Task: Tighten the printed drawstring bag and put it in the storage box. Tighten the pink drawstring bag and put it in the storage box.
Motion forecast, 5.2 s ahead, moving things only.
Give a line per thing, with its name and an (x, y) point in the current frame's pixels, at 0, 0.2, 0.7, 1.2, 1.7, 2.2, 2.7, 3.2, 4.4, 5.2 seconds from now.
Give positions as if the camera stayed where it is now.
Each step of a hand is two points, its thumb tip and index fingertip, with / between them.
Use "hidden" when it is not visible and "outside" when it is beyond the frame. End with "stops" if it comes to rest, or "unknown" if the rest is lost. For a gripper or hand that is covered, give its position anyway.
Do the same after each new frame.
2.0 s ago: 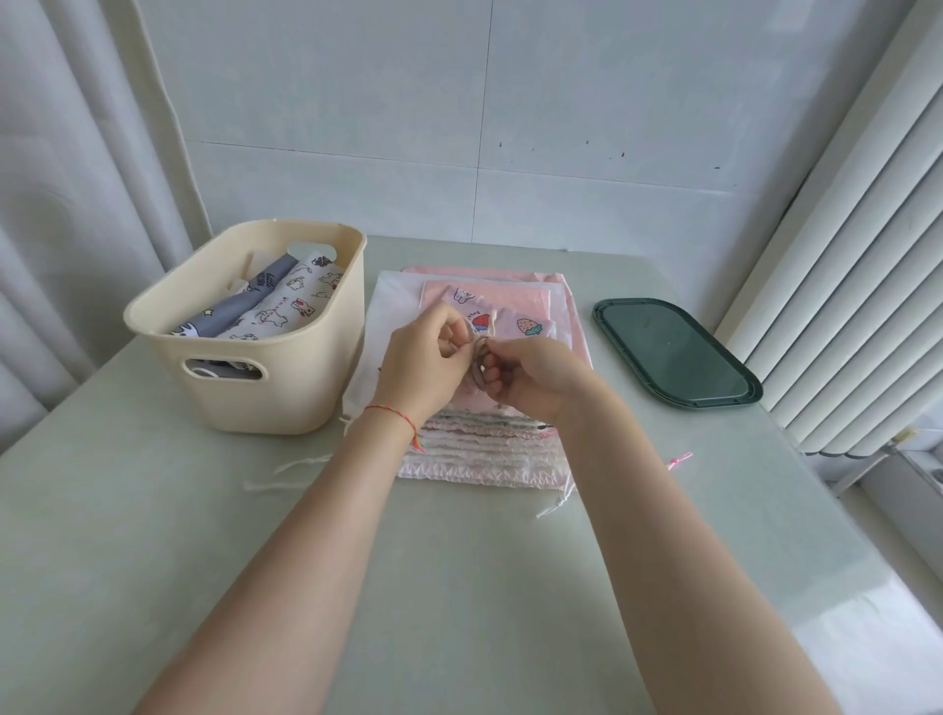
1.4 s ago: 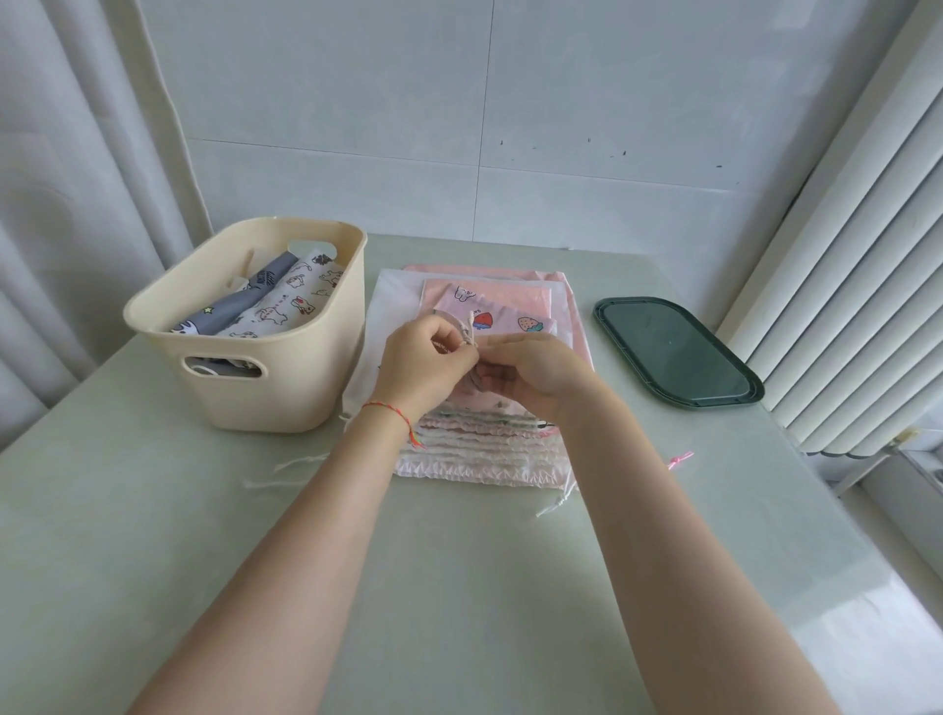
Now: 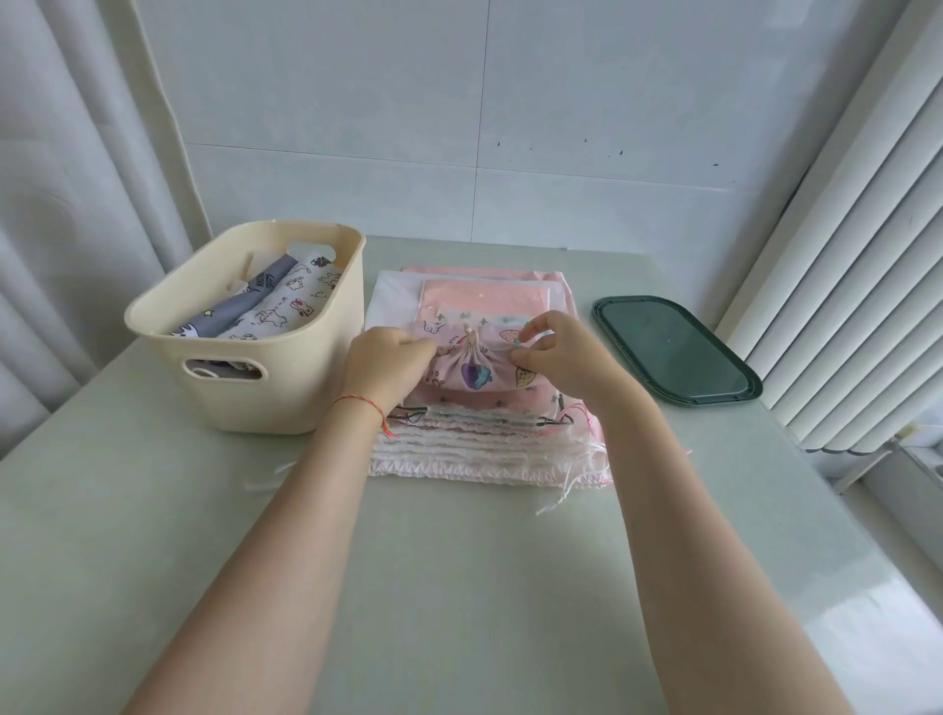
lilac cartoon-print drawstring bag: (477, 358) (475, 360) (481, 352) (496, 369) (500, 302) (263, 262) (237, 325) (280, 302) (240, 300) (240, 300)
white cactus-print drawstring bag: (501, 398) (501, 398) (501, 398) (501, 398) (501, 398) (501, 398) (501, 398) (501, 398) (490, 333) (496, 340)
left hand: (427, 346)/(412, 375) (428, 354)/(427, 359) (450, 311)/(451, 319) (473, 357)/(477, 375) (454, 280)/(469, 266) (135, 259)/(164, 275) (246, 268)/(258, 269) (273, 322)/(300, 304) (428, 336)/(434, 336) (448, 334)/(431, 371)
right hand: (510, 352)/(522, 339) (499, 361)/(503, 347) (498, 336)/(532, 352) (499, 350)/(501, 357) (513, 266)/(510, 258) (319, 240)/(314, 230) (247, 300)/(261, 303) (344, 273)/(310, 267) (520, 342)/(546, 341) (543, 325)/(594, 354)

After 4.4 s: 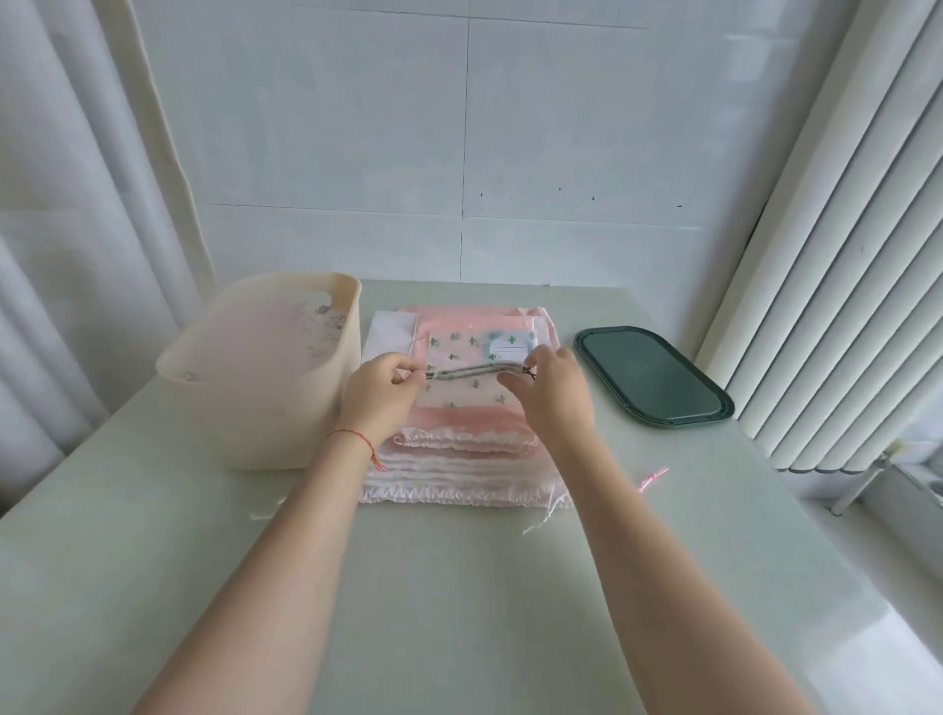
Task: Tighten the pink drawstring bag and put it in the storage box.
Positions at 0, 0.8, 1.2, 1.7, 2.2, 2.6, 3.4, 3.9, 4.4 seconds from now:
white cactus-print drawstring bag: (476, 366) (481, 373) (480, 373) (479, 381) (476, 385) stops
left hand: (419, 371)/(425, 370) (437, 368)/(422, 403) (409, 365)/(390, 388) (458, 360)/(454, 386) (422, 380)/(407, 406) (445, 356)/(456, 380) (449, 384)/(457, 404) (456, 361)/(470, 379) (459, 375)/(469, 387)
right hand: (504, 373)/(529, 371) (524, 356)/(571, 382) (567, 355)/(584, 369) (512, 339)/(533, 363) (550, 357)/(559, 382) (513, 368)/(523, 370) (557, 345)/(537, 345) (508, 378)/(493, 377) (493, 383)/(499, 382)

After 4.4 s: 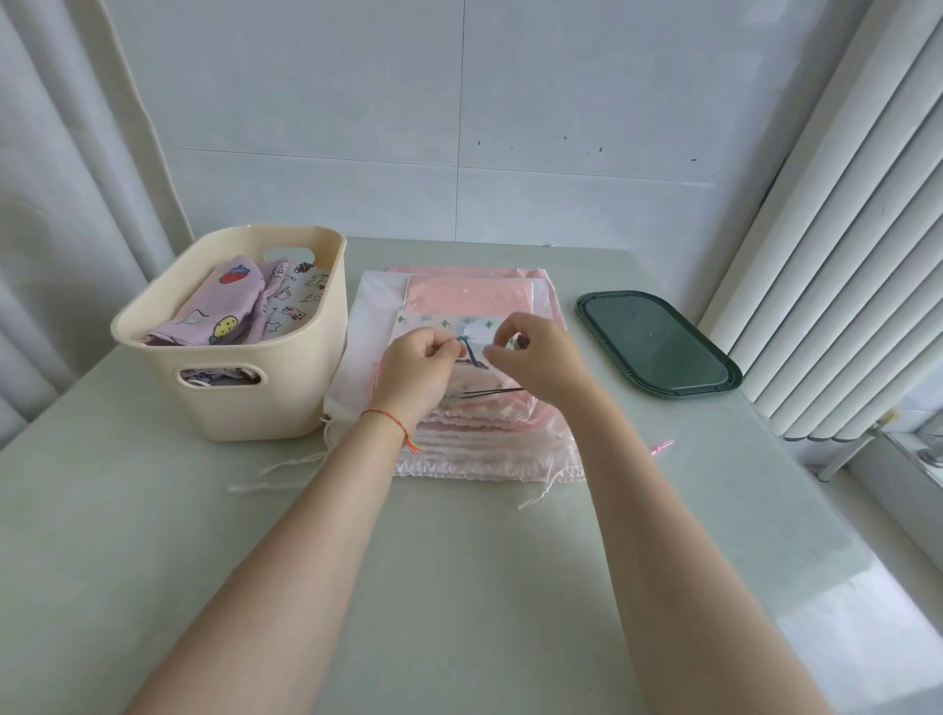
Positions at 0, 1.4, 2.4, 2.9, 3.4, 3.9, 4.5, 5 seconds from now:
left hand: (454, 341)/(465, 354) (465, 346)/(475, 375) (462, 346)/(475, 360) (440, 333)/(457, 345) (436, 333)/(456, 341) (465, 356)/(466, 346) stops
right hand: (491, 349)/(497, 349) (505, 342)/(479, 340) (474, 373)/(474, 372) (481, 333)/(481, 366) (476, 367)/(466, 386) (479, 366)/(474, 391) (487, 361)/(471, 341) (467, 370)/(462, 364)

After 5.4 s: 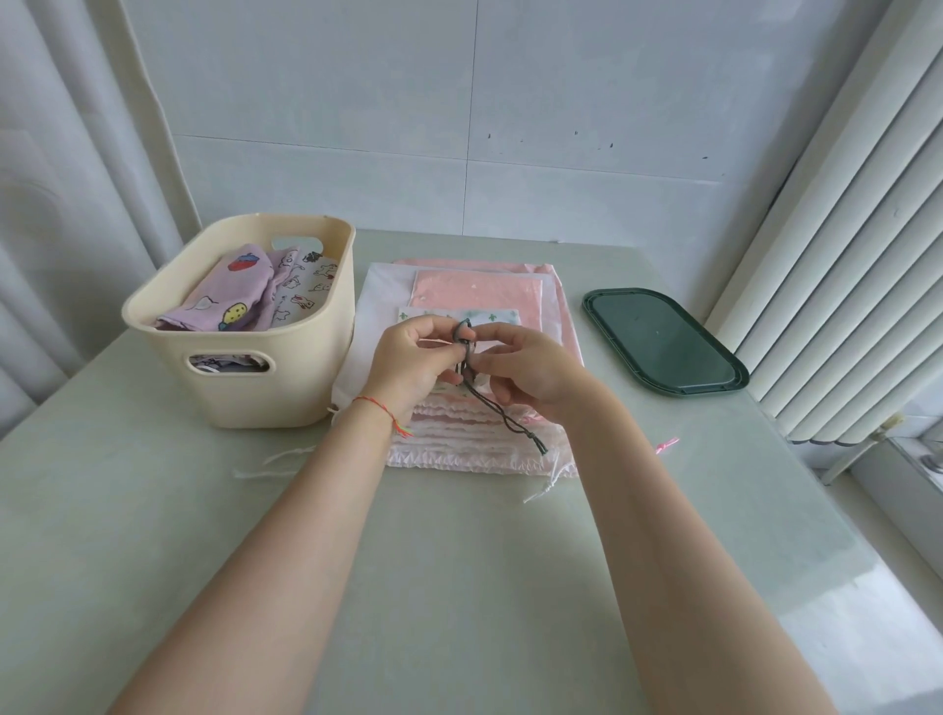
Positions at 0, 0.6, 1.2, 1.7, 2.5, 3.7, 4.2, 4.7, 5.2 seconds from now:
left hand: (465, 351)/(470, 337) (460, 336)/(464, 340) (441, 332)/(448, 338) (419, 319)/(433, 322) (466, 327)/(464, 378) (468, 343)/(484, 348) (472, 342)/(489, 372) (457, 334)/(470, 345) (466, 337)/(459, 339)
right hand: (469, 361)/(464, 348) (499, 327)/(503, 344) (485, 352)/(491, 342) (492, 347)/(496, 347) (493, 343)/(488, 340) (487, 374)/(505, 390) (501, 316)/(481, 282) (497, 341)/(489, 339) (469, 361)/(478, 344)

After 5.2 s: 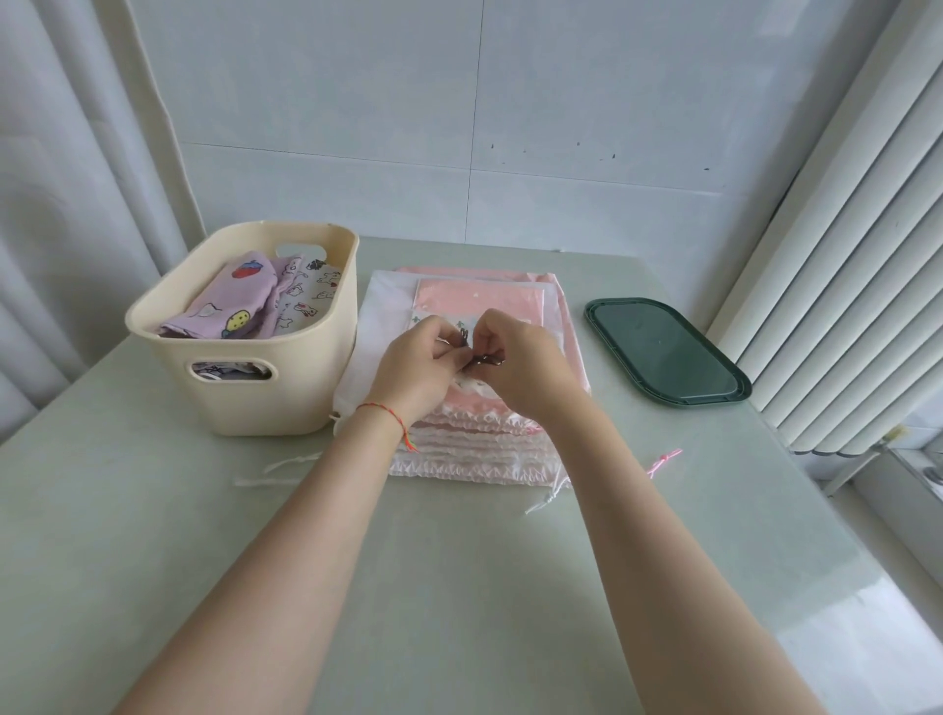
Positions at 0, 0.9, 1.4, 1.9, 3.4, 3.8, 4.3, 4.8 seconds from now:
left hand: (468, 346)/(461, 348) (475, 364)/(474, 362) (475, 358)/(460, 376) (471, 357)/(472, 362) (459, 375)/(453, 384) (456, 374)/(455, 380) (449, 352)/(447, 331) (446, 364)/(449, 370)
right hand: (471, 370)/(479, 353) (485, 355)/(480, 352) (503, 356)/(486, 354) (500, 350)/(484, 349) (526, 348)/(512, 343) (523, 341)/(517, 346) (522, 331)/(514, 333) (483, 382)/(501, 350)

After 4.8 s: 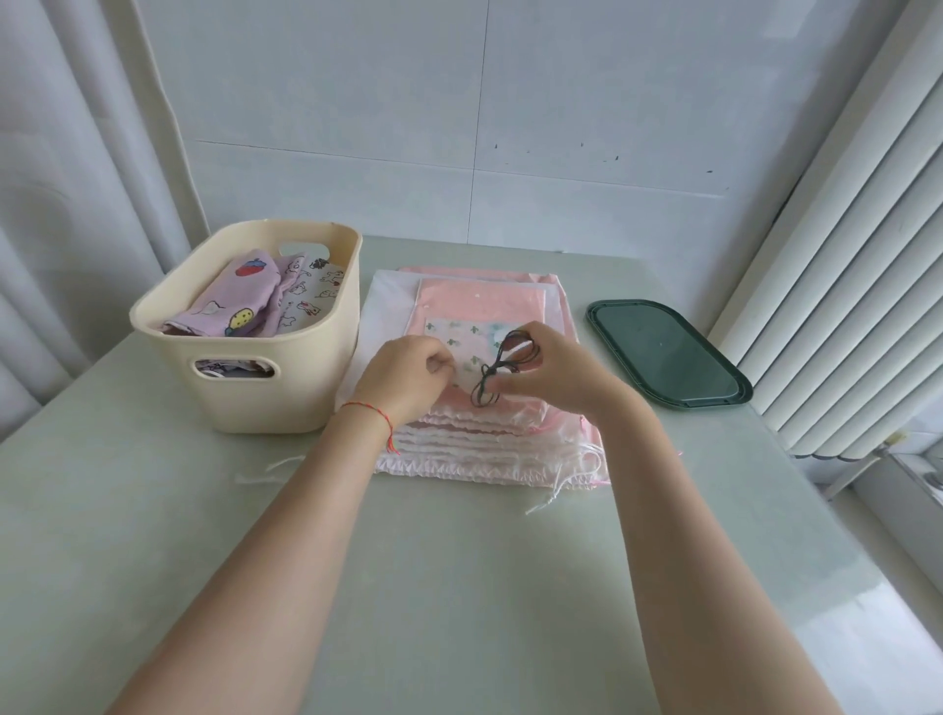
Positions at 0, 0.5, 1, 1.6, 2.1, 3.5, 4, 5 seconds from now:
white cactus-print drawstring bag: (471, 355) (478, 371) (487, 372) (476, 361) (482, 358) (512, 348) (375, 236) (243, 279)
left hand: (448, 364)/(451, 370) (436, 348)/(431, 367) (461, 383)/(469, 366) (436, 350)/(429, 367) (479, 348)/(464, 333) (467, 323)/(481, 267) (227, 232)/(243, 227) (352, 231)/(355, 231)
right hand: (485, 383)/(503, 351) (515, 364)/(528, 380) (516, 355)/(528, 356) (480, 372)/(492, 346) (497, 328)/(502, 322) (515, 318)/(522, 334) (388, 257)/(371, 240) (442, 300)/(436, 299)

